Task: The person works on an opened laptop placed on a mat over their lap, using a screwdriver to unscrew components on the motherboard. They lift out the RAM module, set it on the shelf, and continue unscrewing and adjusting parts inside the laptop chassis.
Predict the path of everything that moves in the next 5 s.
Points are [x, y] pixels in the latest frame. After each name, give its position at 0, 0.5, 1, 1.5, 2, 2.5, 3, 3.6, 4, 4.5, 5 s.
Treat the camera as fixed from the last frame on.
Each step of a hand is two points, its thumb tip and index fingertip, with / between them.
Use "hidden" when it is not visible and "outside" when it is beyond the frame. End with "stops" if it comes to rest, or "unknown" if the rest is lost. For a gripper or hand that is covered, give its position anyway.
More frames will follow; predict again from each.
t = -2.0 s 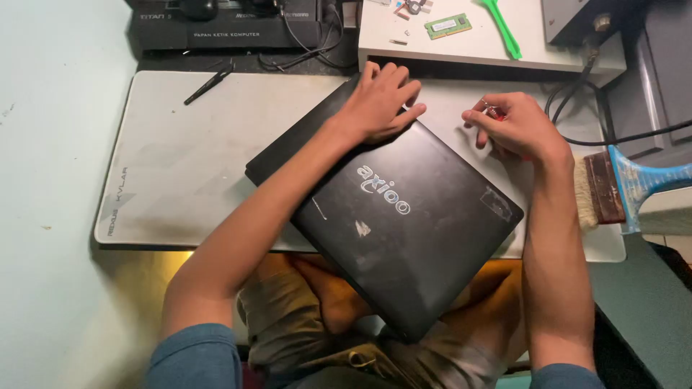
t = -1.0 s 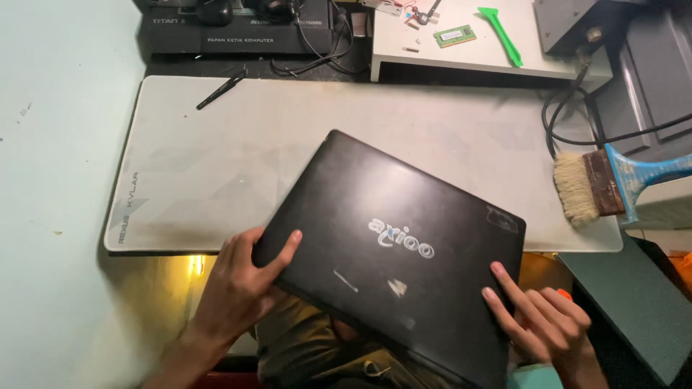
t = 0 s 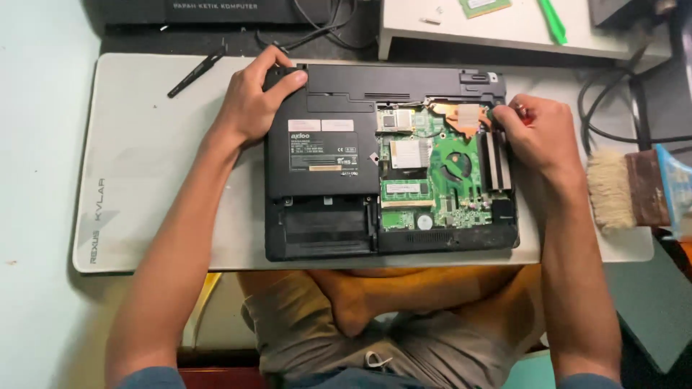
orange and black screwdriver: [523, 111] [519, 122] [534, 137] [532, 143] [568, 148] hidden hidden [417, 87] [376, 88] [383, 94] [376, 97]
left hand: [301, 75]/[288, 77] [295, 76]/[288, 81] [278, 78]/[293, 85] [280, 75]/[290, 75] [283, 77]/[290, 78] [281, 71]/[287, 78] [284, 71]/[287, 84] [291, 71]/[289, 82] [284, 74]/[288, 79] [292, 81]/[294, 84] [310, 85]/[293, 85]
right hand: [499, 108]/[513, 131] [497, 110]/[510, 126] [510, 120]/[517, 129] [536, 152]/[536, 141] [563, 164]/[569, 155] unknown

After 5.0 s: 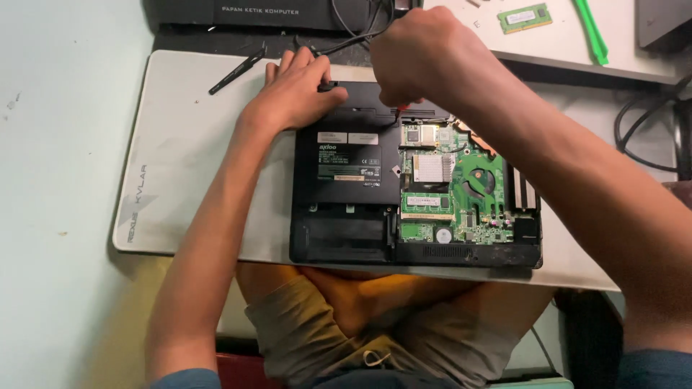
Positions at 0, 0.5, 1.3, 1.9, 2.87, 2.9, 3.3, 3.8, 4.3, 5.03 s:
orange and black screwdriver: [402, 107] [407, 95] [415, 70] [410, 70] [404, 65] [404, 67] [411, 69] [402, 74] [345, 118] [398, 60]
left hand: [339, 93]/[322, 91] [373, 91]/[368, 83] [354, 42]/[360, 55] [311, 43]/[318, 59] [375, 91]/[375, 85] [380, 95]/[383, 87] [391, 88]/[388, 83] [379, 105]/[380, 84] [369, 90]/[364, 80] [375, 75]/[380, 77]
right hand: [405, 94]/[412, 91] [361, 76]/[411, 94] [385, 68]/[386, 63] [379, 81]/[417, 66] [384, 85]/[406, 58] [376, 79]/[413, 55] [405, 76]/[406, 56] [372, 83]/[412, 61] [357, 127]/[370, 81] [405, 76]/[395, 41]

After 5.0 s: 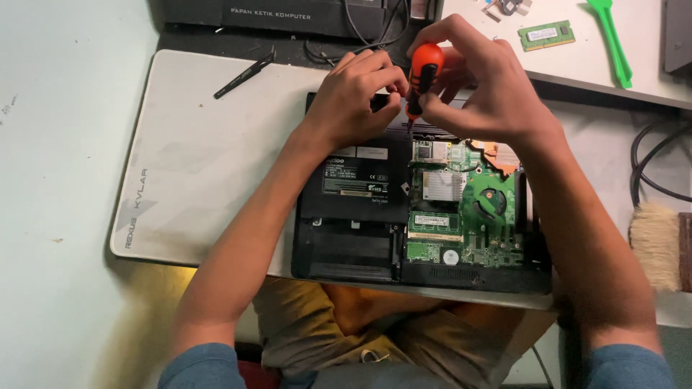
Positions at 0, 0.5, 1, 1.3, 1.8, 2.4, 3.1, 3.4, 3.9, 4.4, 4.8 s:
orange and black screwdriver: [422, 80] [418, 86] [425, 79] [430, 85] [432, 87] [424, 90] [420, 94] [426, 91] [432, 82] [432, 100] [431, 95]
right hand: [428, 96]/[420, 61] [425, 102]/[422, 66] [430, 100]/[425, 61] [424, 105]/[424, 83] [431, 109]/[424, 82] [416, 106]/[419, 71] [422, 109]/[410, 88] [424, 107]/[418, 86] [439, 98]/[426, 75] [406, 99]/[433, 94] [415, 109]/[430, 87]

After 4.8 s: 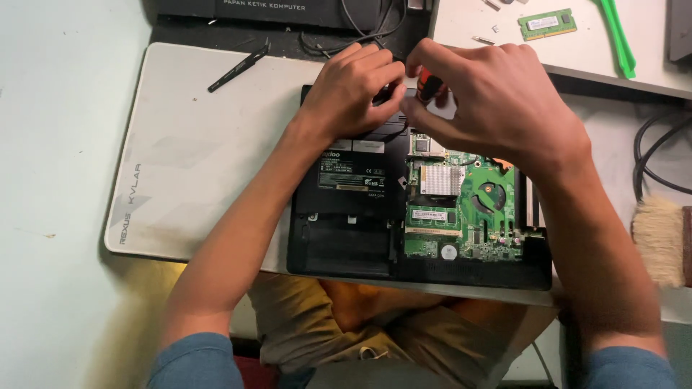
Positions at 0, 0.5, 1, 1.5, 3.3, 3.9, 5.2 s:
orange and black screwdriver: [427, 86] [424, 80] [423, 86] [429, 85] hidden [510, 101] [505, 108]
left hand: [396, 85]/[390, 86] [396, 92]/[390, 86] [398, 83]/[392, 84] [397, 84]/[389, 86] [399, 124]/[397, 117] [409, 128]/[402, 115] [473, 16]/[473, 8]
right hand: [411, 102]/[427, 79] [407, 95]/[417, 70] [432, 91]/[417, 72] [426, 87]/[424, 68] unknown

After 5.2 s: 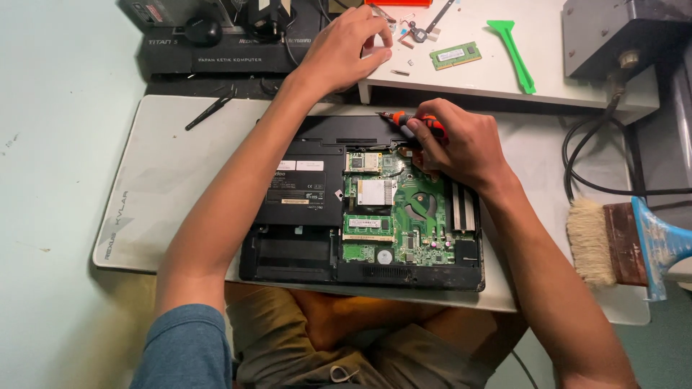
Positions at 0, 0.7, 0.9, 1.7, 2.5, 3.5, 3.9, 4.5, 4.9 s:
orange and black screwdriver: [418, 125] [441, 108] [447, 108] [438, 116] [427, 123] [295, 101] [330, 77] [426, 100] [366, 246]
left hand: [387, 54]/[385, 47] [309, 112]/[308, 118] [285, 118]/[290, 123] [308, 153]/[297, 143] [293, 126]/[292, 124] [291, 121]/[292, 113] [283, 108]/[291, 117] [324, 166]/[308, 141] [320, 157]/[312, 152]
right hand: [413, 123]/[423, 117] [432, 104]/[446, 100] [440, 103]/[454, 102] [429, 111]/[442, 109] [414, 121]/[423, 112] [284, 105]/[282, 83] [317, 78]/[327, 62] [398, 127]/[403, 111] [341, 240]/[382, 271]

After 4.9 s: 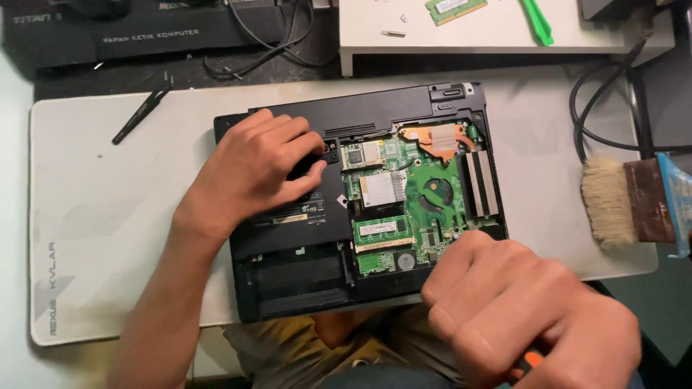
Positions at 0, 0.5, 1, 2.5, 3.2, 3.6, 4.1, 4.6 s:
orange and black screwdriver: [530, 363] [605, 360] [393, 143] [444, 80] [510, 59] [513, 142] [501, 148] [501, 148]
narrow black plastic cover strip: [314, 159] [305, 148] [329, 142] [552, 7] stops
black tweezers: [142, 113] [142, 113] [142, 113] [142, 113] [142, 113] [142, 113] [161, 93] [264, 108]
left hand: [320, 158]/[309, 153] [324, 145]/[318, 141] [342, 144]/[343, 138] [277, 100]/[275, 106] [276, 95]/[269, 107] [253, 84]/[247, 96] [165, 102]/[154, 102] [281, 122]/[257, 131]
right hand: outside/[537, 377] [541, 379]/[491, 328] [360, 138]/[364, 134] [429, 79]/[435, 59] [497, 69]/[506, 52] [497, 117]/[509, 116] [459, 90]/[467, 84] [311, 127]/[290, 90]

